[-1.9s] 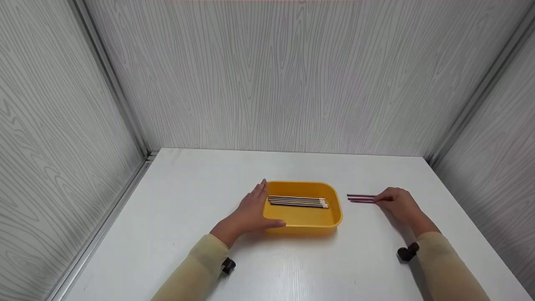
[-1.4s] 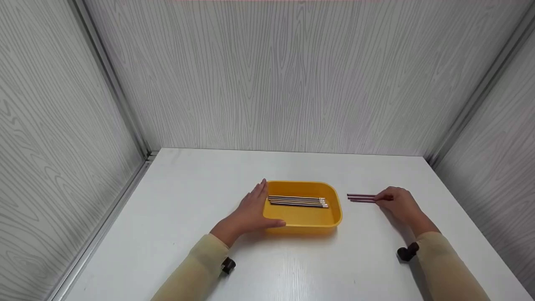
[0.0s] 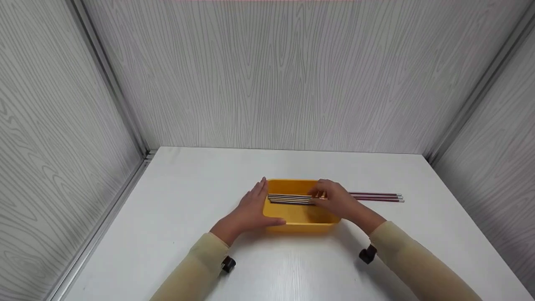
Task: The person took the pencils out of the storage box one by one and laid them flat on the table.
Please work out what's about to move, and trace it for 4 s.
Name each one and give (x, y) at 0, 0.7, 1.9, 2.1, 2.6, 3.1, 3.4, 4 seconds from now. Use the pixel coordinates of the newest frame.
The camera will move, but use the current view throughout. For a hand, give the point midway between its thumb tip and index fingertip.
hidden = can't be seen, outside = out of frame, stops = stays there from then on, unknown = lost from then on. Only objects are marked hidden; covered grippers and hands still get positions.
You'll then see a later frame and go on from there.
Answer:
dark pencil: (298, 203) (298, 203) (298, 208) (298, 207) (297, 204) (297, 200) (301, 196) (318, 194)
right hand: (305, 195) (292, 202) (291, 203) (291, 203) (289, 201) (290, 197) (293, 194) (312, 191)

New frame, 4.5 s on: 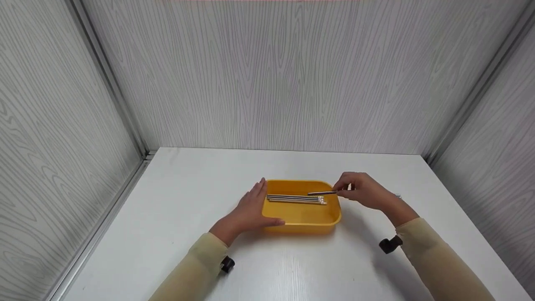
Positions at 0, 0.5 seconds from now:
dark pencil: (336, 192) (356, 191)
right hand: (330, 190) (351, 187)

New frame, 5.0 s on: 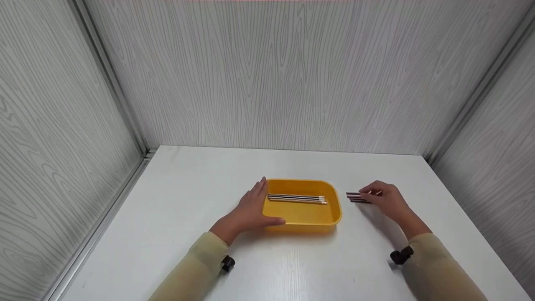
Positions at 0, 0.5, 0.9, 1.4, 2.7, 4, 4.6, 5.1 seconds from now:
yellow pencil: (298, 201) (298, 201) (298, 201) (298, 201) (298, 203) (298, 200) (301, 195) (314, 191)
right hand: (357, 190) (331, 183) (308, 188) (296, 196) (293, 200) (292, 197) (298, 191) (312, 188)

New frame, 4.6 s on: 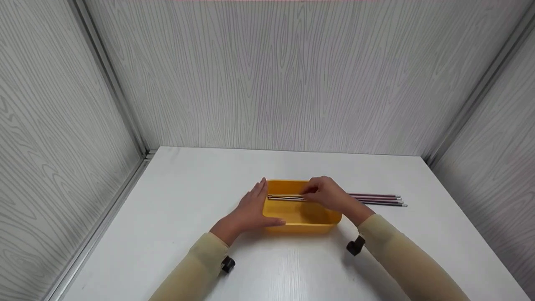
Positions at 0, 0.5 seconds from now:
yellow pencil: (301, 196) (313, 192)
right hand: (298, 191) (311, 188)

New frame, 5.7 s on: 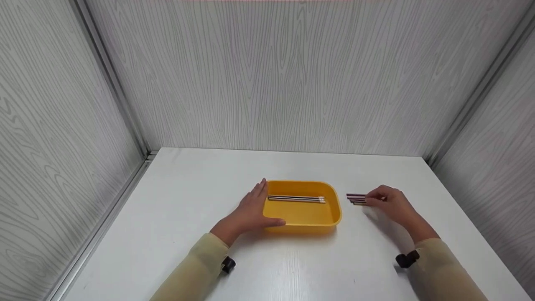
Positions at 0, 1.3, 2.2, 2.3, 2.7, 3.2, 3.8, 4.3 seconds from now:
right hand: (362, 194) (293, 198) (289, 201) (288, 201) (287, 201) (288, 202) (288, 200) (290, 197)

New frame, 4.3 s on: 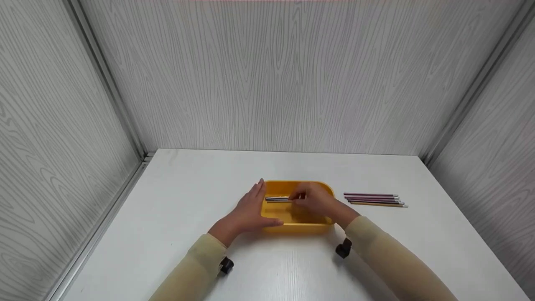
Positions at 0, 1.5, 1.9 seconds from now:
yellow pencil: (296, 197) (338, 192) (352, 192)
right hand: (288, 198) (330, 190) (344, 189)

